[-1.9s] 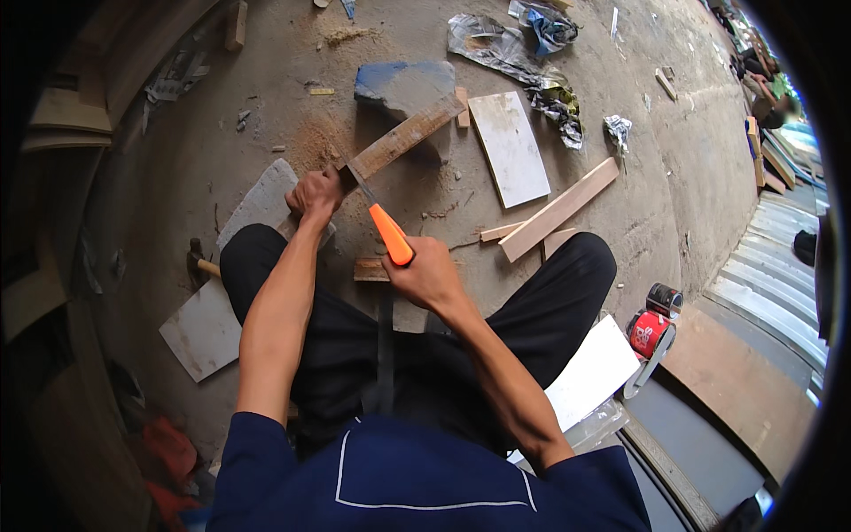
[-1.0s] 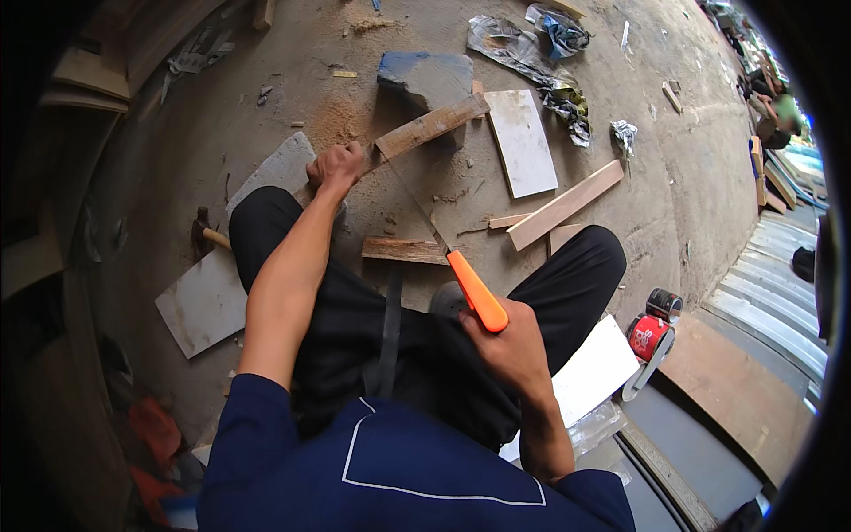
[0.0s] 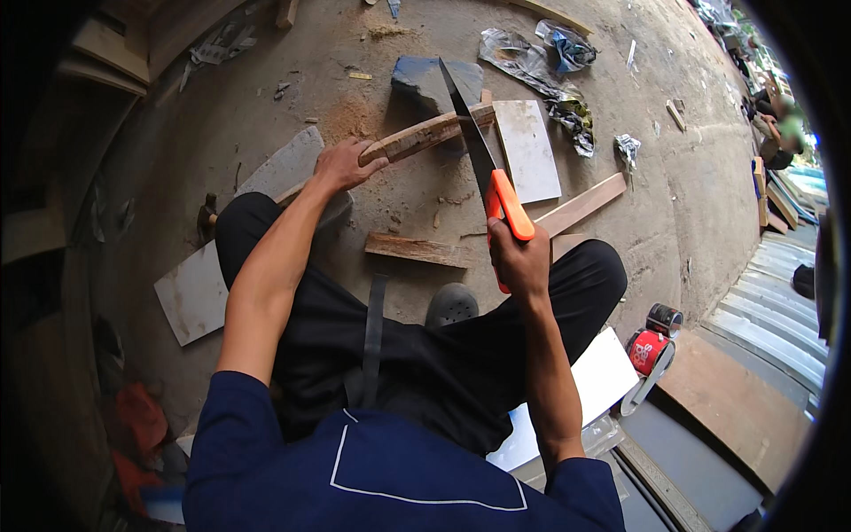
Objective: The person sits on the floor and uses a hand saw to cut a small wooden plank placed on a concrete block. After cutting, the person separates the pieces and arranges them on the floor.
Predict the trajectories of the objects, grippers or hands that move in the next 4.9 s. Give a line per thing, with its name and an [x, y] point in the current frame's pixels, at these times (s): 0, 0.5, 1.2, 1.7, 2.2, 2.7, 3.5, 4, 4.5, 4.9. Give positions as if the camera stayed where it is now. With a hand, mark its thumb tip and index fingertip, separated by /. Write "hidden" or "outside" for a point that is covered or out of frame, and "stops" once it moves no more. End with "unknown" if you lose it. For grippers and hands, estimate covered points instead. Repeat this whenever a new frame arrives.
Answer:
hand saw with orange handle: [488, 170] [442, 169] [442, 169] [483, 142] [463, 150] [453, 159] stops
brown wooden plank: [419, 137] [418, 130] [429, 131] [406, 121] [374, 87] [399, 156] [478, 173] [432, 155] [391, 150] [386, 154]
light wooden plank piece: hidden hidden hidden hidden hidden hidden [379, 192] [366, 209] [348, 164] [357, 178]
left hand: [385, 164]/[368, 143] [383, 168]/[358, 151] [379, 173]/[358, 162] [373, 166]/[349, 145] [344, 154]/[328, 133] [370, 202]/[348, 186] [381, 224]/[364, 200] [356, 229]/[338, 201] [334, 172]/[310, 155] [352, 173]/[353, 145]
right hand: [492, 222]/[496, 235] [458, 232]/[466, 238] [460, 226]/[469, 237] [493, 213]/[497, 225] [447, 222]/[458, 211] [487, 130]/[449, 130] [512, 154]/[470, 153] [452, 130]/[417, 133] [398, 130]/[381, 131] [429, 130]/[390, 132]

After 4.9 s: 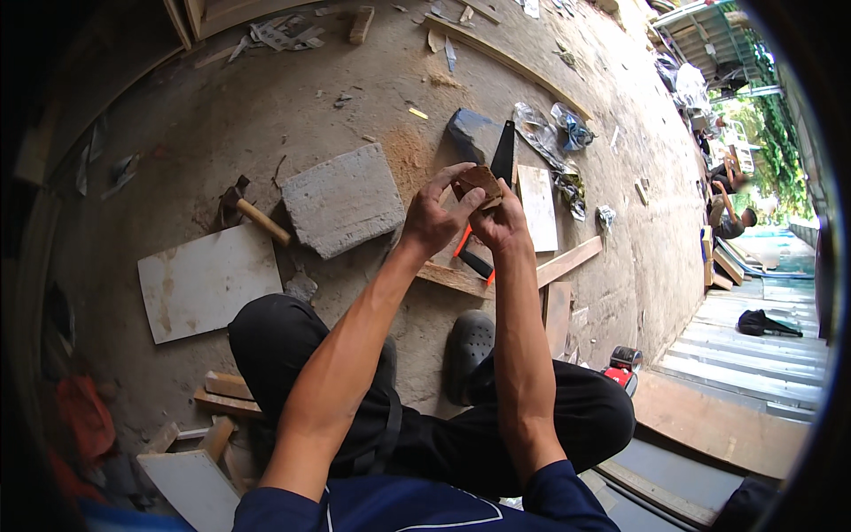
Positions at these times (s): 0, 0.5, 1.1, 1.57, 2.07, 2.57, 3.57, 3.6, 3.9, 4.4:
brown wooden plank: [479, 185] [468, 180] [494, 164] [475, 153] [370, 175] [320, 221] [412, 228] [416, 224] [431, 203] [347, 268]
light wooden plank piece: [420, 202] [423, 220] stops
rough dark-edged wooden plank: [455, 281] [455, 281] [455, 281] [455, 281] [455, 281] [455, 281] [455, 281] [455, 281] [446, 281] [344, 308]
left hand: [477, 190]/[470, 168] [425, 164]/[430, 161] [418, 167]/[413, 173] [406, 174]/[400, 186] [303, 228]/[307, 231] [236, 252]/[240, 256] [395, 278]/[373, 283] [413, 274]/[383, 275] [436, 262]/[389, 280] [324, 283]/[268, 297]
right hand: [498, 176]/[471, 169] [487, 157]/[455, 166] [466, 146]/[494, 159] [452, 143]/[481, 149] [372, 172]/[377, 175] [401, 173]/[376, 187] [453, 251]/[448, 229] [454, 250]/[449, 228] [461, 243]/[456, 225] [384, 298]/[373, 277]

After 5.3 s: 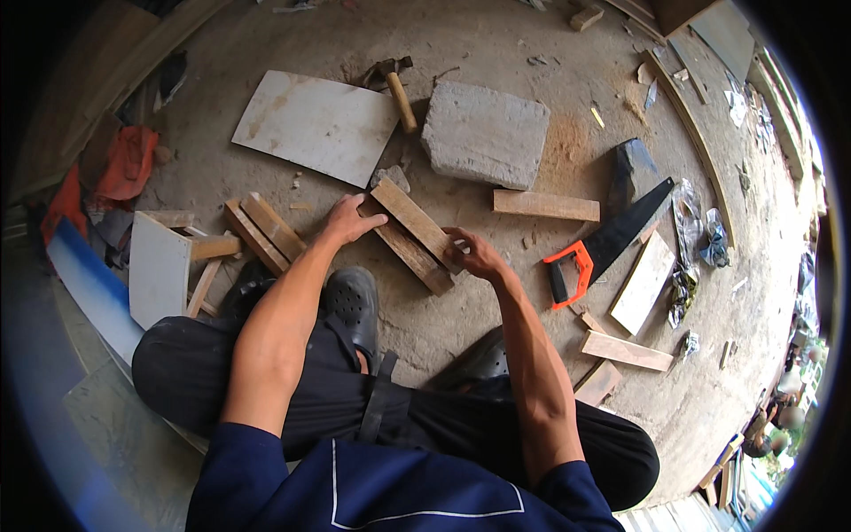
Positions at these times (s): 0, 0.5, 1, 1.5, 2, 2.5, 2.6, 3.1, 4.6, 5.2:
brown wooden plank: [416, 223] [416, 223] [429, 244] [439, 248] [446, 254] [450, 249] [465, 232] [520, 129] stops
light wooden plank piece: [547, 205] [547, 205] [547, 205] [547, 205] [547, 205] [547, 205] [547, 205] [549, 208] [446, 263] [435, 249]
rough dark-edged wooden plank: [408, 250] [413, 259] [425, 275] [432, 275] [435, 276] [432, 274] [432, 274] [436, 275] [426, 281] [417, 269]
left hand: [382, 219]/[358, 197] [386, 230]/[367, 197] [396, 251]/[382, 219] [402, 252]/[388, 223] [401, 244]/[388, 224] [410, 225]/[401, 220] [412, 208]/[408, 204] [408, 241]/[392, 224] [397, 227]/[385, 237] [376, 229]/[368, 233]
right hand: [446, 253]/[442, 230] [448, 266]/[449, 238] [465, 279]/[462, 252] [481, 279]/[477, 253] [487, 274]/[493, 255] [482, 282]/[502, 266] [497, 266]/[516, 249] [564, 210]/[582, 189] [492, 291]/[485, 312] [491, 267]/[476, 295]

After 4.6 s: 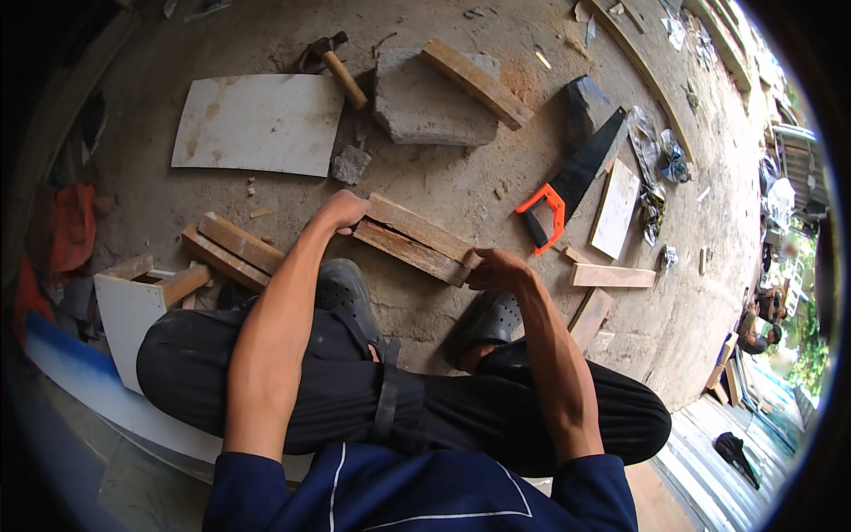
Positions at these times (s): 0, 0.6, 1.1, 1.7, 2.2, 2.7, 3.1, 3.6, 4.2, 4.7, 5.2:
light wooden plank piece: [423, 230] [410, 219] [406, 217] [391, 204] [405, 213] [401, 215] [371, 198] [342, 206] [351, 212] [339, 214] [347, 213]
rough dark-edged wooden plank: [410, 253] [399, 243] [399, 245] [393, 243] [387, 239] [383, 241] [355, 228] [337, 235] stops
short tan wooden plank: [243, 245] [243, 245] [243, 245] [243, 245] [250, 245] [255, 240] [306, 240] [317, 243] [325, 248] [327, 254] [332, 252]
short brown wooden plank: [226, 259] [226, 259] [226, 259] [226, 259] [219, 255] [223, 254] [273, 244] [294, 257] [317, 272] stops
left hand: [367, 207]/[358, 219] [347, 213]/[339, 219] [355, 209]/[343, 218] [340, 217]/[326, 213] [264, 244]/[217, 266] [274, 238]/[224, 263] [326, 245]/[265, 253] [295, 239]/[255, 233] [282, 212]/[262, 209] [290, 208]/[275, 201] [299, 209]/[281, 193]
right hand: [476, 248]/[472, 269] [471, 224]/[461, 255] [464, 223]/[466, 243] [409, 234]/[414, 181] [416, 240]/[398, 200] [414, 258]/[399, 207] [376, 249]/[365, 190] [363, 242]/[361, 194] [398, 276]/[370, 217] [391, 268]/[355, 215] [399, 253]/[362, 206]

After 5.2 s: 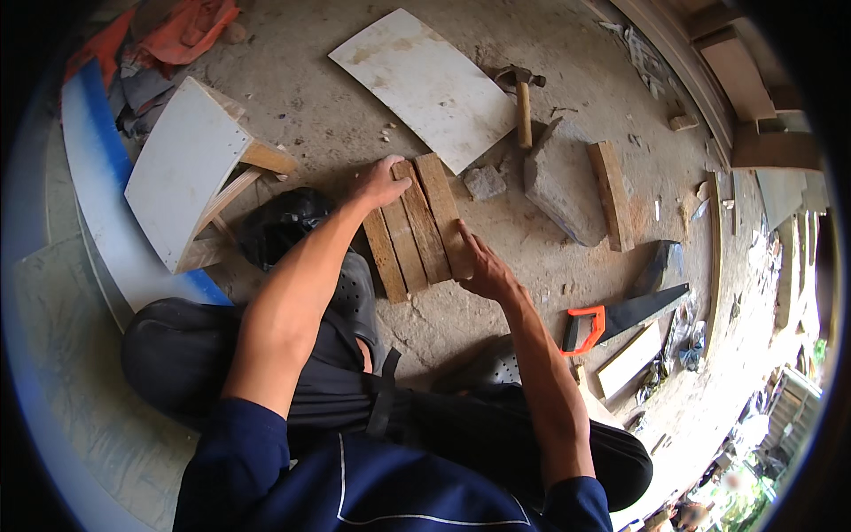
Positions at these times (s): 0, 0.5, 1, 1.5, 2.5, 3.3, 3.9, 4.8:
light wooden plank piece: [444, 215] [447, 218] [441, 211] [438, 213] [440, 212] [447, 228] [454, 230] [504, 237]
left hand: [405, 181]/[397, 156] [417, 183]/[412, 154] [388, 177]/[394, 161] [383, 183]/[395, 161] [375, 186]/[368, 175] [406, 176]/[392, 162] [419, 187]/[413, 159] [447, 175]/[440, 163]
right hand: [460, 279]/[464, 220] [459, 285]/[466, 228] [432, 275]/[460, 213] [443, 273]/[459, 215] [422, 288]/[433, 223] [461, 267]/[465, 226] [451, 289]/[466, 231] [599, 217]/[636, 209]

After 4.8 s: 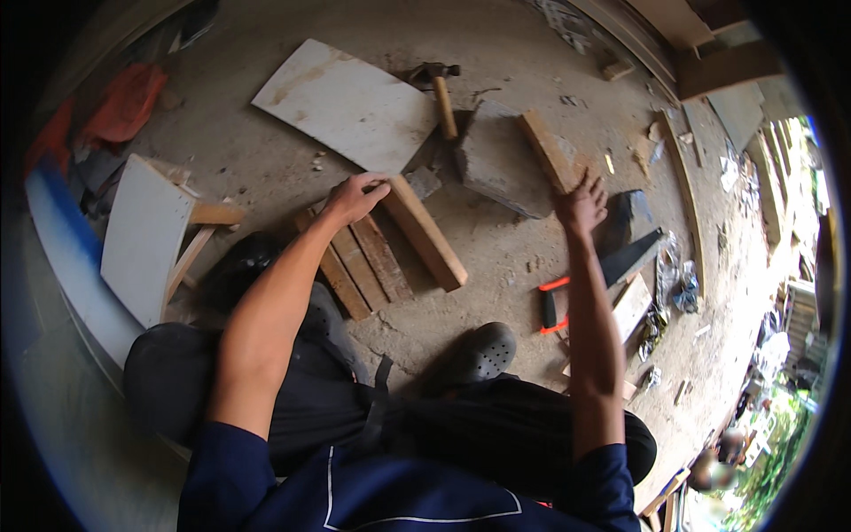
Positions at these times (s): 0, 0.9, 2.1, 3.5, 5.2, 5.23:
brown wooden plank: [552, 157] [401, 232] [438, 218] [394, 233] [568, 242] [571, 241]
light wooden plank piece: [424, 233] [345, 248] [424, 244] [424, 244] [460, 249] [461, 249]
left hand: [385, 187]/[379, 177] [348, 188]/[349, 184] [390, 165]/[388, 154] [355, 201]/[355, 184] [413, 201]/[396, 191] [409, 198]/[393, 192]
right hand: [548, 188]/[585, 170] [406, 284]/[427, 258] [437, 267]/[460, 241] [421, 256]/[419, 237] [546, 255]/[570, 246] [541, 253]/[565, 240]

